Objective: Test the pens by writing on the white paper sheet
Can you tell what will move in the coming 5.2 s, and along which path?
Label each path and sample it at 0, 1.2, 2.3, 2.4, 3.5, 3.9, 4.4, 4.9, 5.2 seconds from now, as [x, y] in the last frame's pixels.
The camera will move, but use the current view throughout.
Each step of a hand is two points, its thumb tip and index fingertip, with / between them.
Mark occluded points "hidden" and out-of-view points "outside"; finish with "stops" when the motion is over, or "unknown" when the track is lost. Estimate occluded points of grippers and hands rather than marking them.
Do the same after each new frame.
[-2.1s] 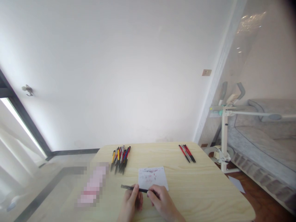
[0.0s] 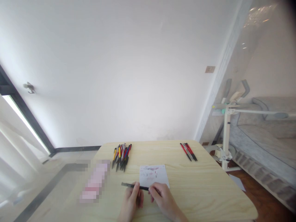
right hand: [150, 187]/[150, 199] [149, 190]/[147, 192] [150, 187]/[148, 194] [150, 188]/[147, 193] [151, 185]/[151, 194] [151, 185]/[150, 195] [151, 187]/[149, 195] [150, 187]/[147, 192] [150, 188]/[147, 190]

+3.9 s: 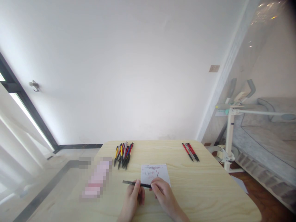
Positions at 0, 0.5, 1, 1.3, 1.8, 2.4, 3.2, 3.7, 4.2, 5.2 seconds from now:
left hand: [141, 180]/[141, 198] [141, 180]/[142, 197] [141, 180]/[142, 197] [141, 180]/[142, 197] [140, 180]/[141, 196] [141, 180]/[140, 195] [140, 180]/[141, 194] [140, 180]/[140, 192] [140, 179]/[140, 192] [140, 179]/[142, 194]

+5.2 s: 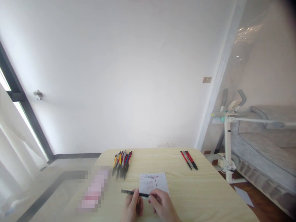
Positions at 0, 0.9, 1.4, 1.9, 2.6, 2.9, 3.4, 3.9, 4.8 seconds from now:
right hand: [149, 195]/[149, 201] [150, 196]/[149, 201] [150, 196]/[149, 201] [150, 196]/[148, 199] [150, 195]/[149, 195] [152, 191]/[152, 205] [151, 193]/[150, 204] [151, 194]/[150, 204] [149, 196]/[148, 198]

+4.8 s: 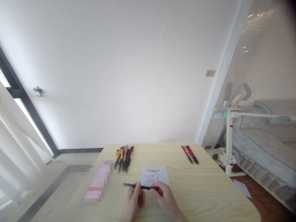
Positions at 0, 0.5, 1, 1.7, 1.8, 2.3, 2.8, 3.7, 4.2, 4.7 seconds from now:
right hand: [151, 189]/[150, 191] [151, 191]/[150, 190] [152, 186]/[152, 194] [153, 184]/[152, 197] [153, 185]/[153, 197] [153, 186]/[153, 196] [152, 188]/[153, 194] [152, 192]/[153, 192] [154, 185]/[154, 193] [154, 185]/[154, 196]

